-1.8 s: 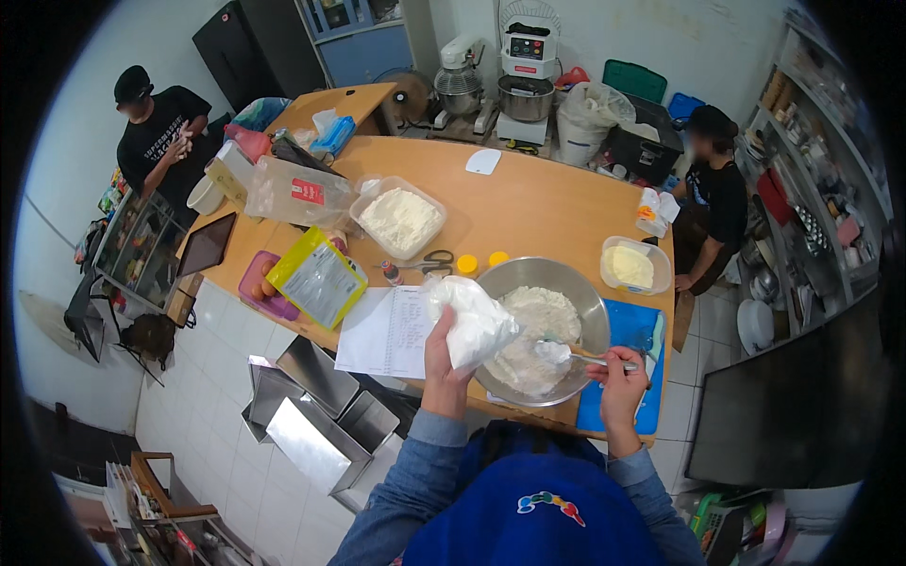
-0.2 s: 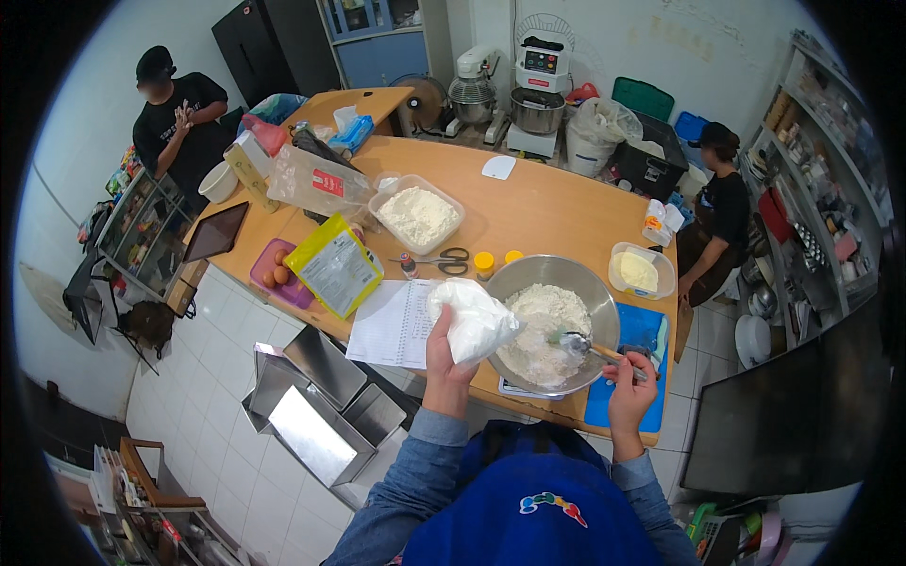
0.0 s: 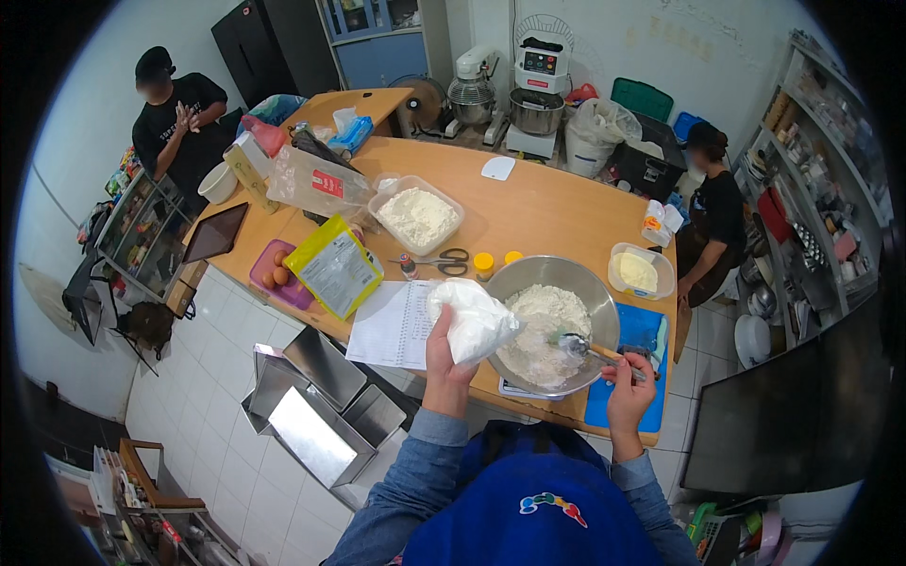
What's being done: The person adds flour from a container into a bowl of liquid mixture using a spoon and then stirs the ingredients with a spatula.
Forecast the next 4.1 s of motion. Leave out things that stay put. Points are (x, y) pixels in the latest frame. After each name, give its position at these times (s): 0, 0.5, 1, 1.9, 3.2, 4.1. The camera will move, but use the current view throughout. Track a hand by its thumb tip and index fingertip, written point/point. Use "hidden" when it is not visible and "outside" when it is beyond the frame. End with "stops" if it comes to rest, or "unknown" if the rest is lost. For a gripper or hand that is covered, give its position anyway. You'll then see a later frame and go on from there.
clear plastic bag of white powder: (474, 320) (474, 320) (498, 324) (513, 320) (506, 316) (471, 319)
metal spoon: (600, 355) (595, 358) (583, 365) hidden (590, 359) (597, 360)
left hand: (444, 304)/(466, 289) (444, 304)/(465, 289) (486, 312)/(473, 300) (514, 311)/(492, 297) (498, 304)/(481, 293) (436, 307)/(458, 287)

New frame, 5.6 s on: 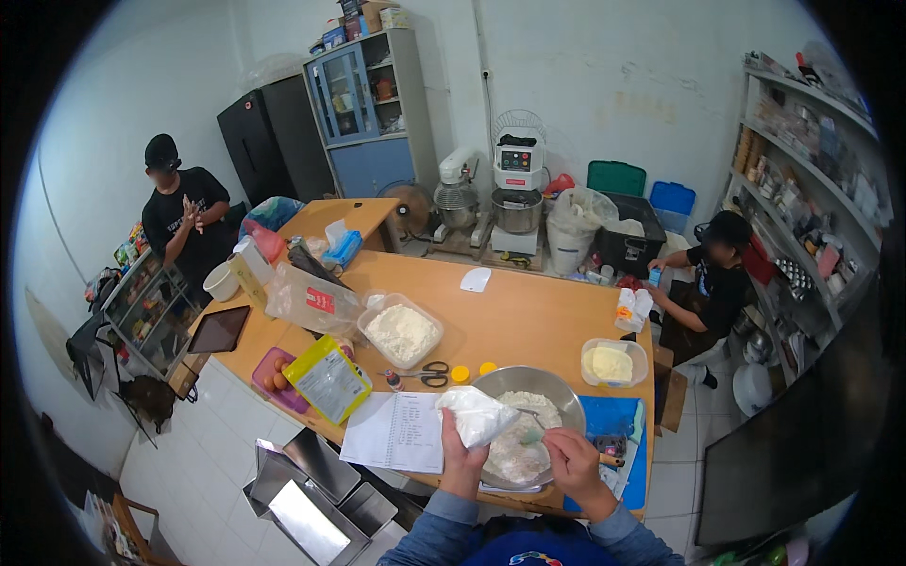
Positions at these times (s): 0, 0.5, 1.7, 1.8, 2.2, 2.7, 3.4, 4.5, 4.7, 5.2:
clear plastic bag of white powder: hidden (483, 408) (501, 399) (502, 397) (536, 404) (534, 413) (526, 410) (541, 406) (547, 398) (617, 366)
right hand: (554, 442)/(553, 435) (538, 408)/(538, 399) (542, 379)/(541, 375) (541, 376)/(540, 373) (547, 375)/(548, 371) (546, 387)/(550, 384) (543, 386)/(547, 384) (544, 381)/(549, 381) (557, 374)/(563, 372) (643, 342)/(645, 342)

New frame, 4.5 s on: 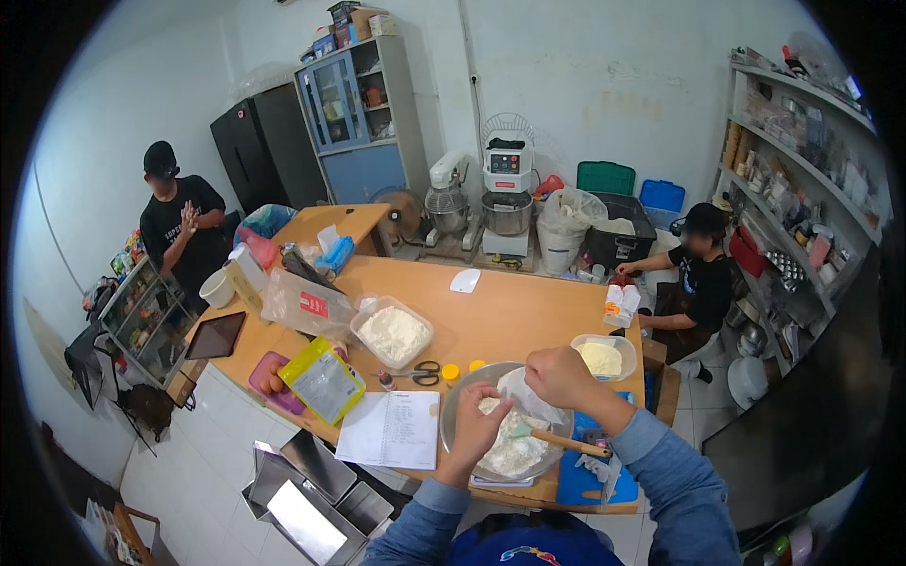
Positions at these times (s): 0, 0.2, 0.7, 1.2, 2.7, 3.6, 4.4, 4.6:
clear plastic bag of white powder: (528, 396) (533, 389) (601, 356) (598, 405) stops
metal spoon: hidden hidden hidden hidden (653, 389) (525, 435) (518, 420) (546, 404)
left hand: (512, 401)/(500, 395) (511, 405)/(496, 393) (489, 413)/(476, 401) (469, 424)/(457, 416) (465, 436)/(453, 429) (488, 441)/(481, 426) (524, 451)/(531, 450) (504, 451)/(512, 449)
right hand: (530, 373)/(535, 373) (543, 365)/(549, 363) (626, 332)/(629, 332) (607, 390)/(613, 391) (678, 342)/(665, 351) (542, 445)/(538, 436) (548, 440)/(544, 433) (574, 415)/(569, 412)

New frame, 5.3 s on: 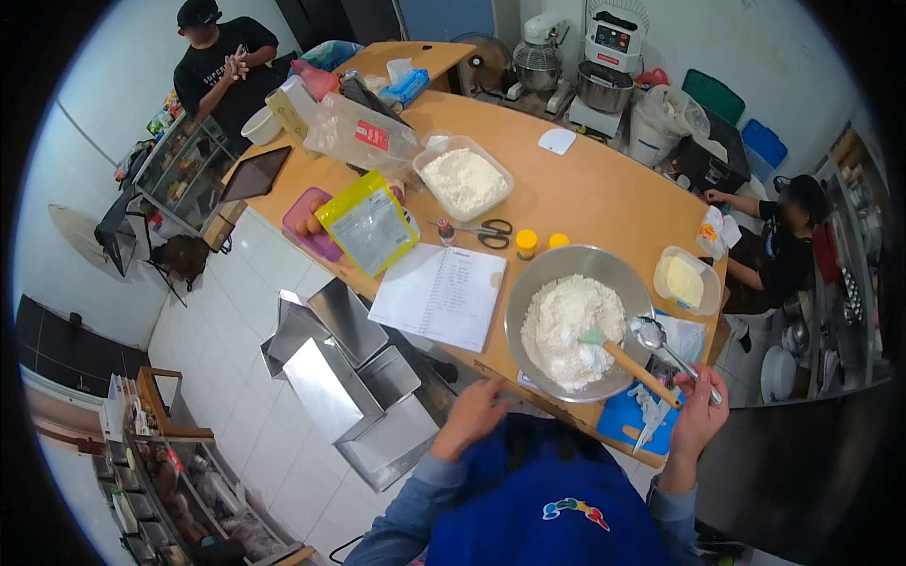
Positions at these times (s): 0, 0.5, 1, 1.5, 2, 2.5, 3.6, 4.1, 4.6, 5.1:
metal spoon: (674, 357) (680, 356) (666, 358) (671, 359) (662, 364) (656, 363) (657, 359) (653, 338) (719, 315) (720, 341)
left hand: (507, 399)/(499, 382) (568, 411)/(567, 389) (558, 405)/(569, 380) (552, 408)/(563, 381) (460, 334)/(453, 313) (459, 324)/(451, 295) (460, 329)/(453, 301) (455, 331)/(447, 301) (443, 371)/(426, 347) (408, 445)/(395, 433)
right hand: (707, 374)/(697, 366) (713, 374)/(703, 367) (702, 373)/(691, 367) (702, 377)/(695, 370) (693, 382)/(685, 376) (688, 380)/(680, 377) (689, 372)/(680, 370) (679, 353)/(676, 353) (740, 316)/(737, 318) (724, 301)/(723, 311)

